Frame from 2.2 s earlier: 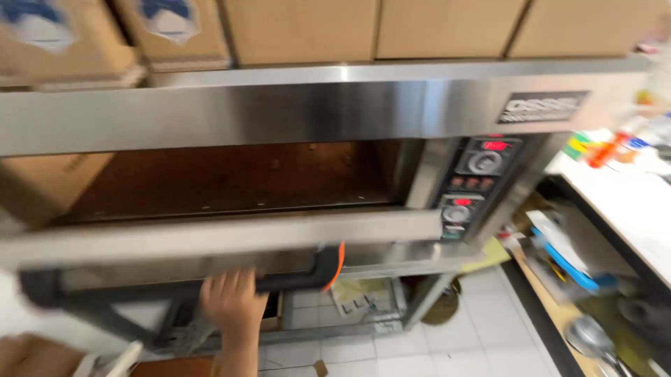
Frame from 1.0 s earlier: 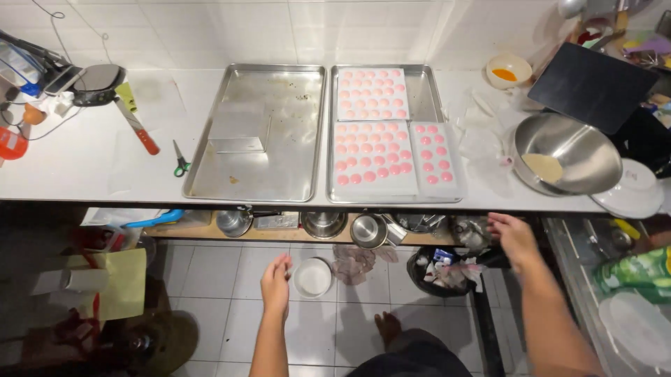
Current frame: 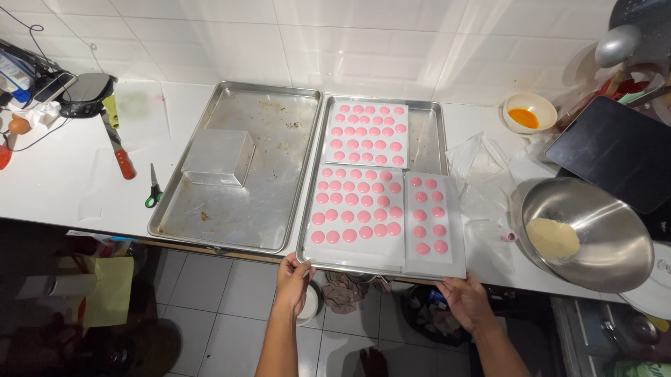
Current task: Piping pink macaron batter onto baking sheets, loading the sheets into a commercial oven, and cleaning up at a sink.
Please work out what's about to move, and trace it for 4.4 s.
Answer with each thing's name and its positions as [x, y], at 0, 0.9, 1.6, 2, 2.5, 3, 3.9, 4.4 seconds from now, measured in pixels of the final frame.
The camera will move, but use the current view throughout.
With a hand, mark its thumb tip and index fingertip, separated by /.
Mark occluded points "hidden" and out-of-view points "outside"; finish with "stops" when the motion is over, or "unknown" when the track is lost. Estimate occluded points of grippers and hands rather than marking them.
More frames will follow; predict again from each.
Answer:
baking tray of pink macarons: [377, 186] [384, 205] outside outside hidden hidden hidden outside
left hand: [308, 262]/[299, 262] [318, 299]/[304, 272] outside outside outside outside outside outside
right hand: [445, 278]/[446, 260] [466, 299]/[466, 287] outside outside outside outside outside outside

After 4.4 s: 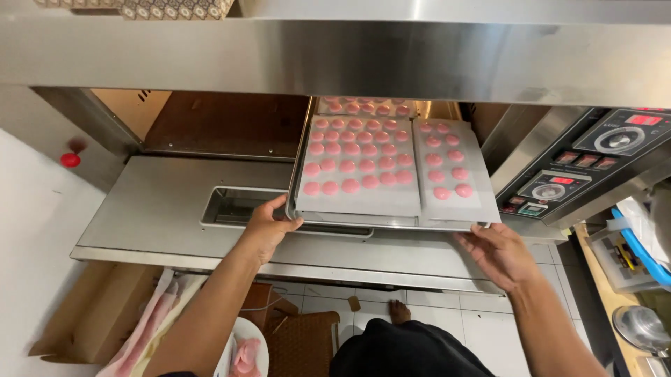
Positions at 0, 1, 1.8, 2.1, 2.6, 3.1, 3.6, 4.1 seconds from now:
steel oven door with black and orange handle: [285, 225] [285, 225] [285, 225] [285, 225] [285, 225] [287, 216] [316, 166] [341, 145]
baking tray of pink macarons: [388, 141] [386, 122] [382, 120] [378, 112] [381, 108] [383, 113] [383, 113] hidden
left hand: [305, 224]/[289, 199] [311, 174]/[295, 164] [216, 319]/[197, 309] [241, 331]/[229, 323] [316, 304]/[315, 281] [313, 283]/[311, 269] [294, 198]/[298, 191] [286, 143]/[285, 151]
right hand: [472, 230]/[467, 215] [456, 184]/[471, 191] [401, 171]/[396, 172] [399, 158]/[390, 152] [392, 141]/[387, 140] [420, 194]/[423, 198] [629, 309]/[626, 306] [485, 236]/[514, 208]

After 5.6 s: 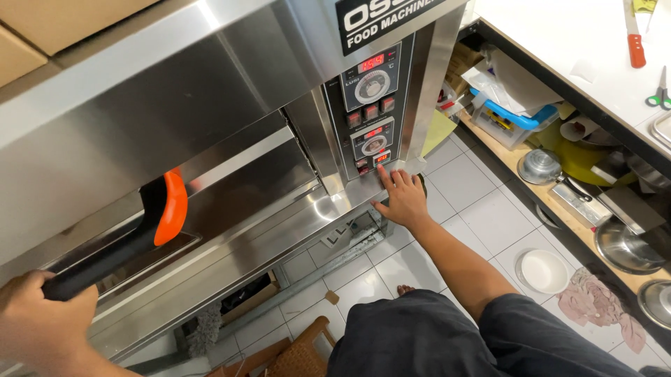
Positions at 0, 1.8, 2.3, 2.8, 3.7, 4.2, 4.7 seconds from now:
steel oven door with black and orange handle: [142, 232] [254, 173] hidden hidden hidden hidden hidden
large stained metal baking tray: hidden outside outside outside outside outside [661, 134]
right hand: [375, 205]/[376, 168] outside unknown

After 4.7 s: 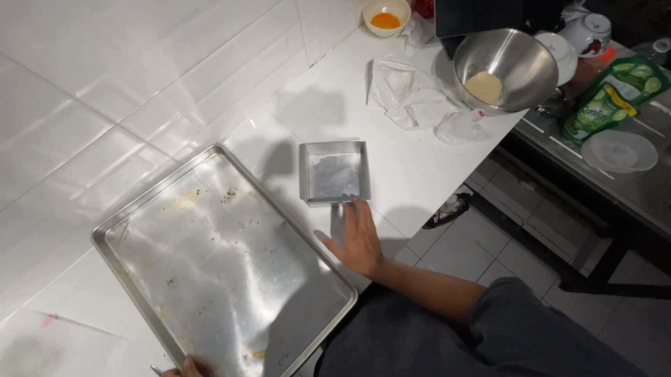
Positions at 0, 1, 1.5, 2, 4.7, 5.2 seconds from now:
large stained metal baking tray: [225, 267] [238, 265] [538, 323] outside outside outside
left hand: [196, 346]/[188, 362] outside outside outside unknown
right hand: [324, 235]/[342, 203] [416, 340]/[422, 344] outside outside outside unknown

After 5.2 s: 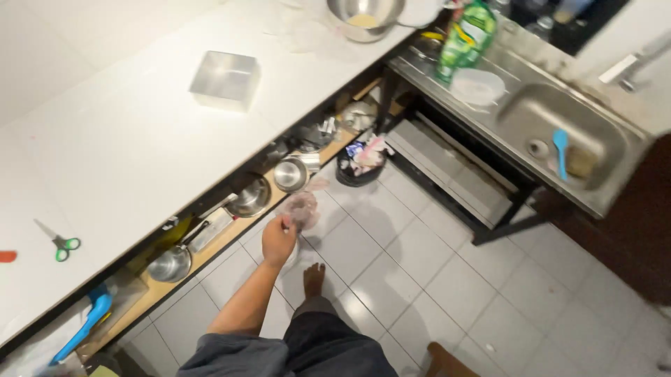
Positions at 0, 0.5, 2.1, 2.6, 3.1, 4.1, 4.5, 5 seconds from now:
used plastic piping bag with pink tip: [309, 37] [309, 37] [309, 37] [309, 37] [337, 51] [369, 53] [414, 68] [542, 144]
left hand: [292, 227]/[289, 228] [221, 109]/[227, 113] [325, 312]/[320, 306] [318, 230]/[313, 226] [341, 55]/[327, 36] [361, 30]/[357, 39] [410, 31]/[399, 43] [572, 108]/[551, 116]

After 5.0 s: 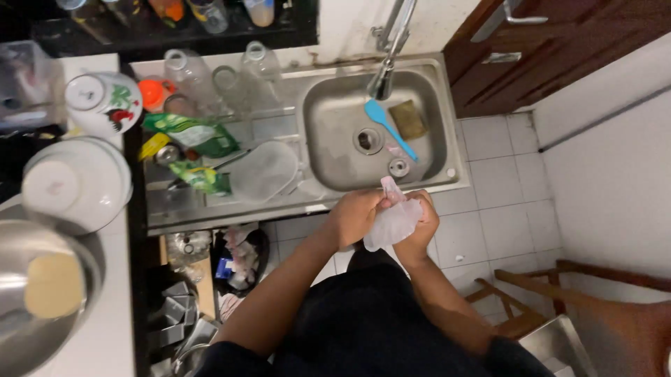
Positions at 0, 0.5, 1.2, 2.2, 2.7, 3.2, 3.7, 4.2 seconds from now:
used plastic piping bag with pink tip: [393, 218] [421, 145] [313, 221] [293, 214] [282, 210] stops
left hand: [394, 196]/[380, 208] [397, 161]/[391, 165] [314, 229]/[311, 234] outside [303, 258]/[303, 260] [323, 331]/[326, 331] [354, 333]/[358, 330] [368, 341]/[370, 338]
right hand: [390, 199]/[401, 213] [406, 156]/[415, 159] [332, 213]/[332, 207] [330, 255]/[329, 246] [413, 51]/[422, 38] [396, 34]/[393, 30] [408, 62]/[391, 47] [397, 64]/[387, 52]

